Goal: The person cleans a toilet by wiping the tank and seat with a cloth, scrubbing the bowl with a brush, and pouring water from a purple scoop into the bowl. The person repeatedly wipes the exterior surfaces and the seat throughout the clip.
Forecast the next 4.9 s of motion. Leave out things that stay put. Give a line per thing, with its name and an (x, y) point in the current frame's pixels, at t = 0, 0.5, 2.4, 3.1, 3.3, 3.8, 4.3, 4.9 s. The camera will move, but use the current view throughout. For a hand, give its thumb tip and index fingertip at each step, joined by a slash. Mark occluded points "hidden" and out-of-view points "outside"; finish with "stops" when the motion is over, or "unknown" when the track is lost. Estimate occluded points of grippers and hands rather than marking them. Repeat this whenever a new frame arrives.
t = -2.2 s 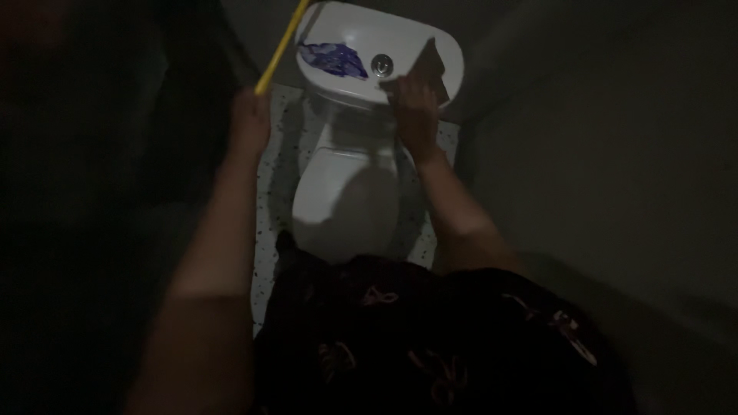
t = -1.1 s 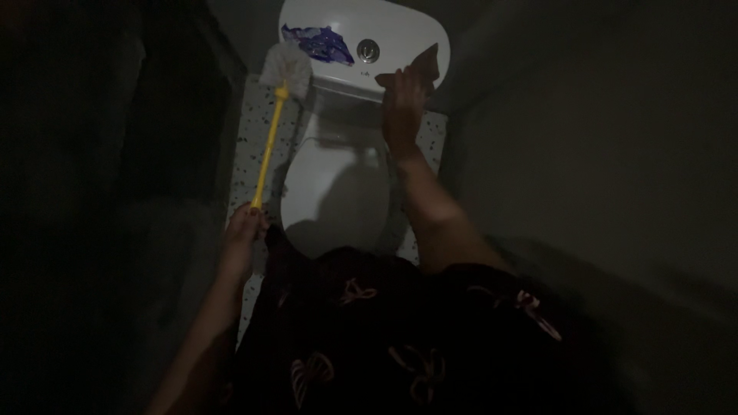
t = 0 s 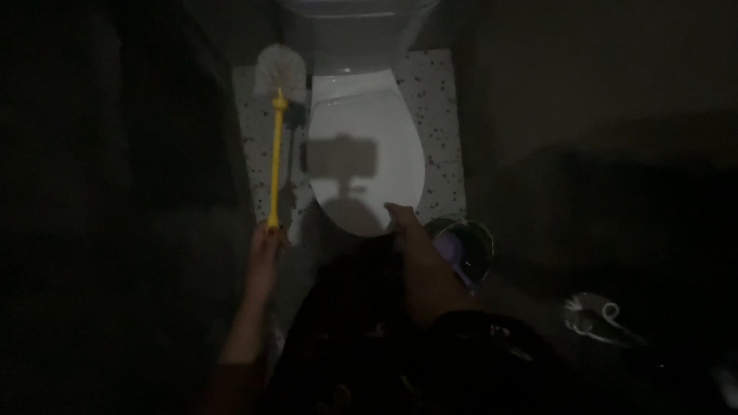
yellow-handled toilet brush: (278, 129) (282, 154) (296, 142) (356, 151) (356, 168) (341, 207) (335, 207) (345, 201)
white toilet lid: (366, 163) (354, 166) hidden (343, 113) stops
purple water scoop: (450, 250) (450, 250) (450, 250) (450, 250) (450, 250) (435, 303) (438, 299) (436, 321)
left hand: (275, 231)/(282, 227) (276, 247)/(281, 241) (280, 238)/(287, 229) (333, 234)/(338, 226) (339, 237)/(345, 230) (332, 253)/(338, 248) (327, 260)/(331, 255) (330, 263)/(334, 257)
right hand: (388, 201)/(390, 203) (385, 209)/(380, 217) unknown

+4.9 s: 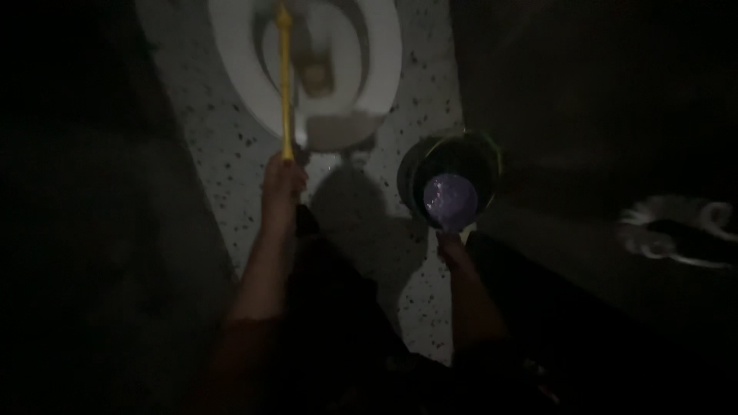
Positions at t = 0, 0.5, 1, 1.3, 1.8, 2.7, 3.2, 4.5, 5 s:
yellow-handled toilet brush: (285, 58) (303, 51) (310, 16) hidden hidden (217, 7) hidden (300, 42) hidden
purple water scoop: (450, 202) (426, 95) outside outside outside outside outside outside outside
left hand: (288, 156)/(296, 148) (304, 115)/(299, 107) (329, 39)/(303, 14) (316, 8)/outside (330, 31)/(326, 24) (253, 15)/(260, 29) (271, 1)/(261, 11) (253, 59)/(254, 58) (240, 53)/(253, 61)
right hand: (437, 233)/(439, 227) (431, 160)/(436, 150) (379, 68)/(393, 63) (343, 54)/(342, 55) (296, 65)/(273, 18) outside outside (288, 42)/(287, 38) (291, 57)/(287, 51)

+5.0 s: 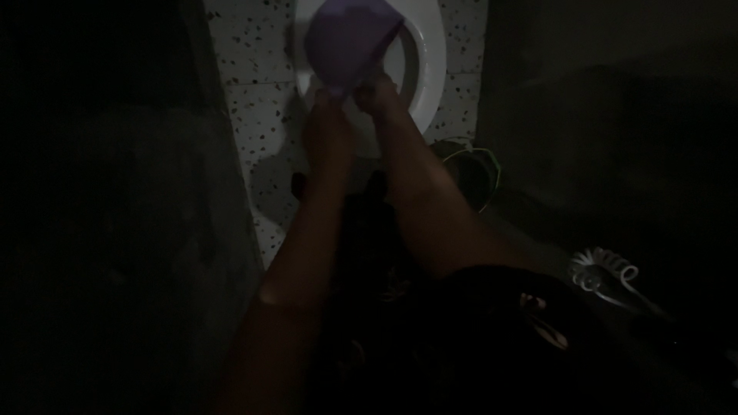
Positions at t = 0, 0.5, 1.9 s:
purple water scoop: (351, 40) (351, 46) (295, 86)
left hand: (332, 100)/(335, 105) (332, 111)/(328, 105) (310, 139)/(298, 135)
right hand: (348, 86)/(345, 78) (368, 107)/(368, 92) (450, 122)/(455, 94)

